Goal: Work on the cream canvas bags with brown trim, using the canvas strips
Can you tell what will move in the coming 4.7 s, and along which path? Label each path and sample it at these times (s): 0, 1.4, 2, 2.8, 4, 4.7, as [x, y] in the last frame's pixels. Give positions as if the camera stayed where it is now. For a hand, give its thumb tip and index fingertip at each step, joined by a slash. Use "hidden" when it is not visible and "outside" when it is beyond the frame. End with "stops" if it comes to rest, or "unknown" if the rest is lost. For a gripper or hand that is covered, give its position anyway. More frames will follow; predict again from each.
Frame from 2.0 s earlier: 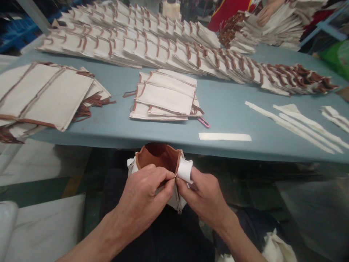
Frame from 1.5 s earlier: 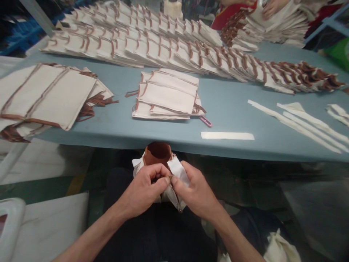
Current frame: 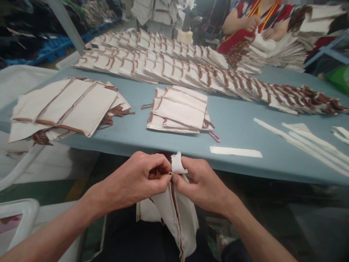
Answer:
cream canvas bag with brown trim: [169, 205] [167, 208] [170, 209] [170, 208] [165, 204] [163, 210]
white canvas strip: [178, 164] [172, 173] [183, 180] [186, 173] [193, 183] [191, 183]
left hand: [163, 177]/[165, 183] [163, 184]/[167, 188] [165, 190]/[166, 198] [176, 183]/[164, 194] [174, 194]/[163, 212] [168, 189]/[165, 200]
right hand: [176, 176]/[178, 180] [178, 182]/[186, 182] [184, 194]/[188, 196] [183, 186]/[191, 190] [191, 197]/[197, 195] [196, 167]/[188, 186]

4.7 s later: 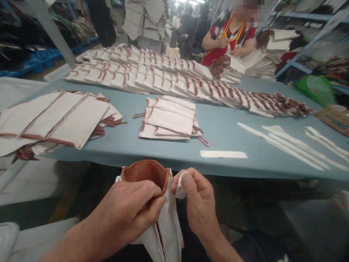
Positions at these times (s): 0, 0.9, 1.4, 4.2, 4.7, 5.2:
cream canvas bag with brown trim: [155, 215] [155, 214] [158, 214] [175, 250] [194, 230] [196, 195]
white canvas strip: [181, 186] [178, 186] [181, 191] [215, 149] [203, 155] [194, 148]
left hand: [160, 194]/[157, 205] [174, 186]/[170, 196] [171, 187]/[168, 200] [106, 228]/[131, 211] [179, 200]/[172, 201] [197, 170]/[182, 181]
right hand: [184, 171]/[178, 190] [182, 175]/[172, 179] [178, 178]/[184, 195] [206, 131]/[208, 157] [198, 143]/[199, 159] [193, 139]/[192, 152]

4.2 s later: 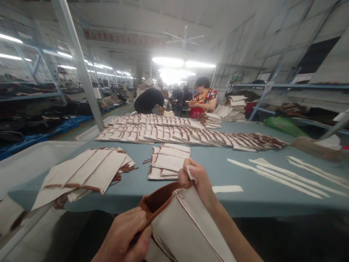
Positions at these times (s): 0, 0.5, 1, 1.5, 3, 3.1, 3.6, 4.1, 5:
cream canvas bag with brown trim: [183, 227] [191, 221] [194, 209] [191, 205] [191, 205] [192, 207] [190, 208] [187, 201] [181, 204]
white canvas strip: [190, 173] [192, 181] [190, 180] [188, 180] [196, 191] [198, 192] [199, 190] [196, 190] [185, 192]
left hand: [146, 227]/[156, 223] [182, 204]/[180, 209] [191, 191]/[185, 202] [191, 187]/[188, 198] [188, 189]/[189, 201] [190, 189]/[189, 202] [193, 190]/[189, 204] [186, 191]/[188, 203] [178, 185]/[175, 200]
right hand: [186, 167]/[190, 178] [188, 174]/[192, 184] [188, 174]/[190, 183] [185, 173]/[187, 184] [188, 188]/[191, 195] [188, 191]/[193, 197] [189, 192]/[195, 198] [186, 190]/[190, 196] [180, 184]/[182, 193]

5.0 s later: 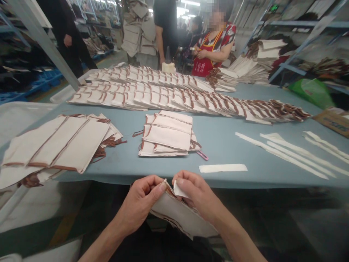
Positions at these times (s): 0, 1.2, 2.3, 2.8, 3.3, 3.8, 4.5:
cream canvas bag with brown trim: [173, 208] [160, 197] [161, 197] [160, 196] [161, 205] [151, 201] [160, 205]
white canvas strip: [179, 190] [181, 187] [180, 186] [177, 186] [173, 192] [174, 201] [175, 196]
left hand: [169, 183]/[166, 196] [162, 178]/[159, 196] [161, 177]/[157, 194] [160, 177]/[157, 194] [161, 193]/[160, 197] [161, 202]/[163, 206] [162, 186]/[158, 202]
right hand: [174, 179]/[175, 189] [168, 181]/[174, 191] [165, 179]/[173, 188] [165, 178]/[173, 186] [163, 185]/[167, 192] [162, 194]/[164, 200] [167, 192]/[167, 196]

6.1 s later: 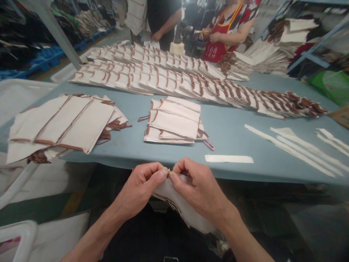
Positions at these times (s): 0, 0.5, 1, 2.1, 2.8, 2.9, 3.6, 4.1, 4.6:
cream canvas bag with brown trim: [172, 194] [175, 199] [170, 193] [166, 185] [165, 185] [165, 185] [166, 183] [167, 186] [168, 188]
left hand: [168, 170]/[163, 187] [170, 183]/[168, 186] [167, 173]/[169, 186] [171, 177]/[175, 178] [170, 176]/[173, 176] [169, 176]/[173, 176] [170, 174]/[171, 177] [167, 179]/[170, 180] [167, 179]/[170, 181]

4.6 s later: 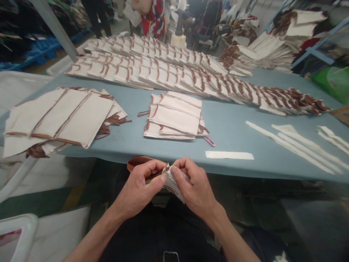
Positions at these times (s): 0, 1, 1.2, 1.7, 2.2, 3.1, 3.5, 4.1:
cream canvas bag with brown trim: [168, 183] [168, 183] [169, 183] [171, 182] [172, 189] [176, 191] [178, 194] [182, 198]
white canvas strip: [184, 176] [184, 183] [181, 179] [178, 178] [176, 182] [178, 184] [178, 186] [183, 189]
left hand: [167, 174]/[170, 176] [167, 177]/[171, 179] [168, 175]/[172, 178] [168, 171]/[174, 175] [168, 173]/[172, 182] [172, 176]/[175, 181] [170, 178]/[175, 183] [170, 179]/[175, 185]
right hand: [172, 168]/[173, 173] [173, 177]/[171, 176] [176, 175]/[171, 175] [179, 169]/[174, 173] [176, 173]/[173, 176] [178, 173]/[176, 177] [178, 174]/[175, 177] [176, 176]/[169, 171]

